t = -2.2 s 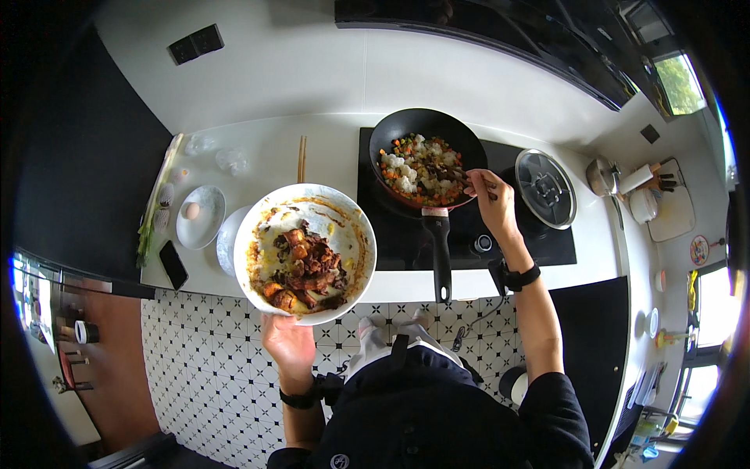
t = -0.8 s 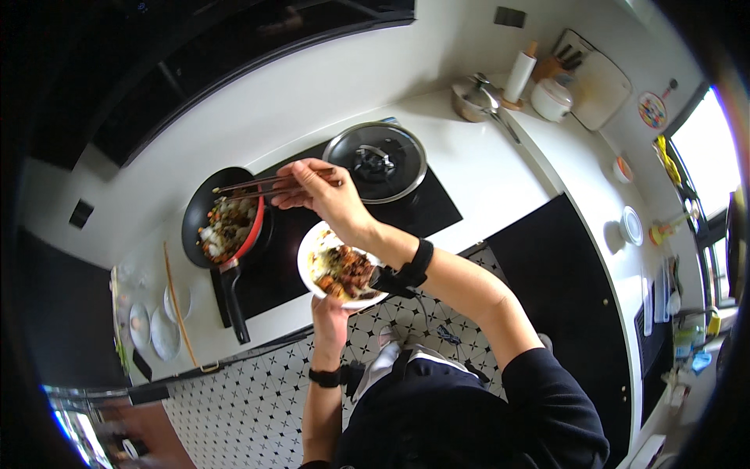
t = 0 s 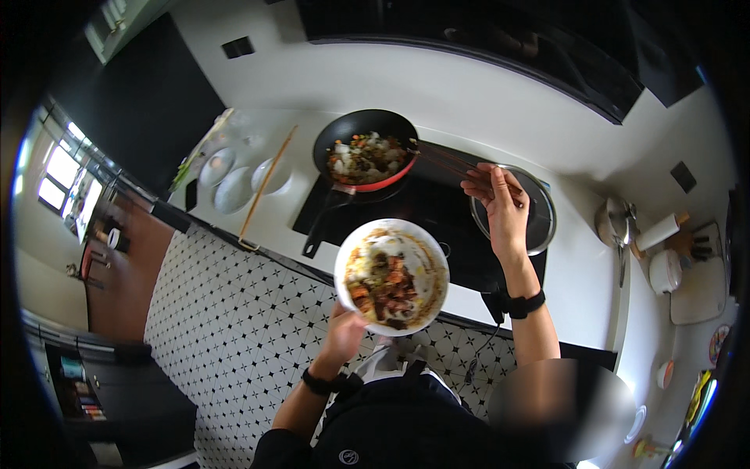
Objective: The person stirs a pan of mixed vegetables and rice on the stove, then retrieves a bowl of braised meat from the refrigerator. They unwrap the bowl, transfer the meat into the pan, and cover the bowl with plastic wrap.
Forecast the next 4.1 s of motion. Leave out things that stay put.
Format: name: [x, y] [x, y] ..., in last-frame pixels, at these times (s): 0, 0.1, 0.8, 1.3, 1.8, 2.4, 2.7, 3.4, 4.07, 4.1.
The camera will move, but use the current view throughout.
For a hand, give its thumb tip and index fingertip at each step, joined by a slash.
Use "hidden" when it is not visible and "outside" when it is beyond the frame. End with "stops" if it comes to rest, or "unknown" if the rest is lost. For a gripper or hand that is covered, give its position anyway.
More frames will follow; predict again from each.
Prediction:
white bowl of braised meat: [391, 277] [344, 286] [182, 266] [184, 241] [168, 219] [157, 209] [151, 206] [134, 216] [137, 205] [139, 204]
pair of dark brown chopsticks: [459, 165] [434, 176] [339, 146] [358, 153] [306, 156] [229, 172] [139, 214] [206, 189] [170, 180] [170, 180]
left hand: [363, 323]/[371, 285] [318, 337]/[323, 305] [171, 302]/[173, 283] [168, 274]/[173, 257] [153, 250]/[157, 233] [140, 235]/[148, 220] [135, 230]/[142, 216] [121, 237]/[127, 227] [122, 225]/[131, 214] [124, 223]/[132, 213]
right hand: [500, 170]/[480, 169] [460, 169]/[445, 170] [348, 134]/[350, 139] [373, 144]/[370, 150] [317, 167]/[324, 158] [232, 179]/[227, 173] [155, 180]/[146, 196] [205, 203]/[204, 197] [172, 181]/[174, 168] [167, 174]/[170, 162]

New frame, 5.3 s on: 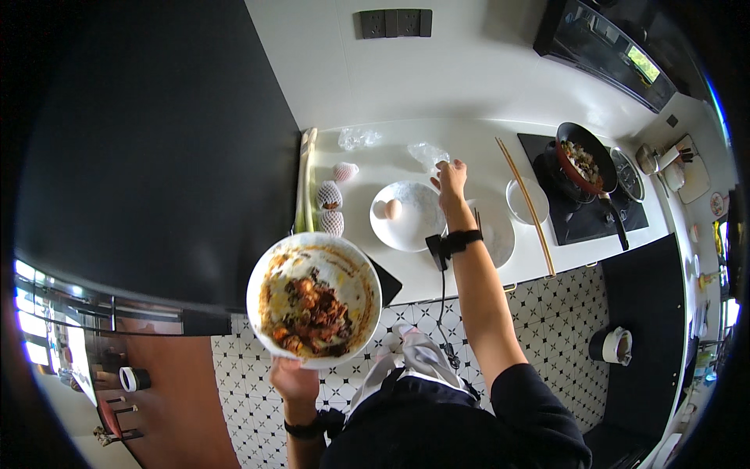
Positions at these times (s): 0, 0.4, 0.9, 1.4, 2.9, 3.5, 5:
white bowl of braised meat: [314, 299] [310, 300] [328, 303] [376, 318] [668, 240] [659, 215] [654, 216]
clear plastic wrap cover: [428, 156] [423, 155] [430, 211] [487, 334] [691, 315] [696, 244] [674, 238]
left hand: [290, 360]/[287, 322] [293, 354]/[286, 317] [304, 364]/[296, 321] [341, 385]/[342, 345] [676, 248]/[676, 243] [670, 225]/[667, 222] [668, 226]/[667, 226]
right hand: [438, 163]/[455, 159] [429, 161]/[438, 150] [451, 211]/[434, 209] [509, 353]/[491, 327] [697, 317]/[694, 309] [700, 246]/[699, 241] [687, 237]/[686, 237]

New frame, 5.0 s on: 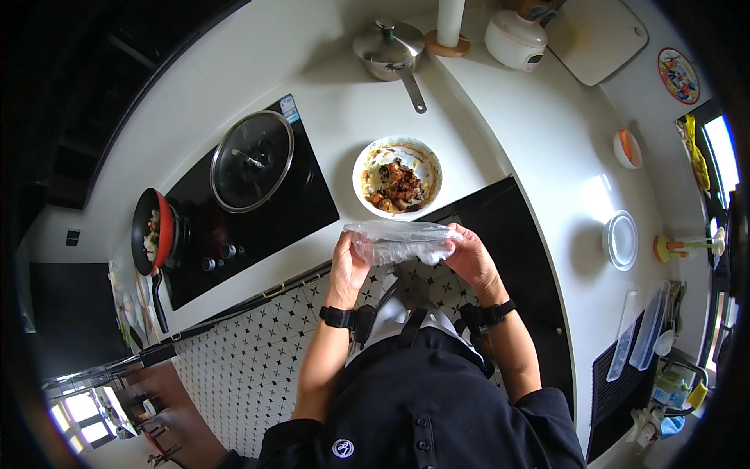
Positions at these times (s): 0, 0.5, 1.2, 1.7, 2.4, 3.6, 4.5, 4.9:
white bowl of braised meat: [397, 177] [397, 177] [397, 177] [397, 177] [397, 177] [398, 180] [397, 180] [322, 288]
clear plastic wrap cover: [401, 243] [400, 207] [396, 183] [393, 172] [393, 164] [398, 174] [395, 174] [308, 297]
left hand: [349, 229]/[355, 226] [357, 208]/[355, 209] [349, 172]/[351, 166] [347, 153]/[353, 159] [355, 139]/[351, 167] [352, 153]/[351, 177] [354, 183]/[360, 183] [274, 326]/[276, 297]
right hand: [457, 235]/[452, 235] [440, 210]/[451, 201] [434, 168]/[436, 148] [431, 148]/[433, 141] [422, 132]/[434, 143] [411, 132]/[425, 155] [438, 134]/[424, 146] [344, 251]/[327, 245]

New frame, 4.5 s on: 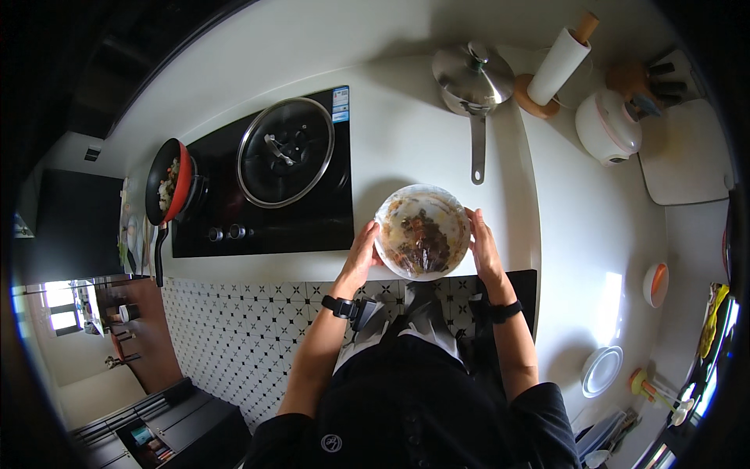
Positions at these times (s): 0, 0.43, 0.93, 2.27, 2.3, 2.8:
white bowl of braised meat: [422, 232] [305, 323] [170, 390] [95, 342] [93, 340] [83, 317]
clear plastic wrap cover: [422, 232] [295, 330] [165, 395] [91, 342] [89, 340] [80, 318]
left hand: [377, 226]/[385, 222] [257, 338]/[267, 309] [170, 413]/[165, 397] [92, 357]/[92, 350] [90, 355]/[90, 348] [81, 332]/[79, 324]
right hand: [481, 214]/[463, 211] [338, 319]/[326, 296] [149, 369]/[156, 370] [123, 275]/[121, 275] [123, 274]/[121, 273] [119, 271]/[118, 266]

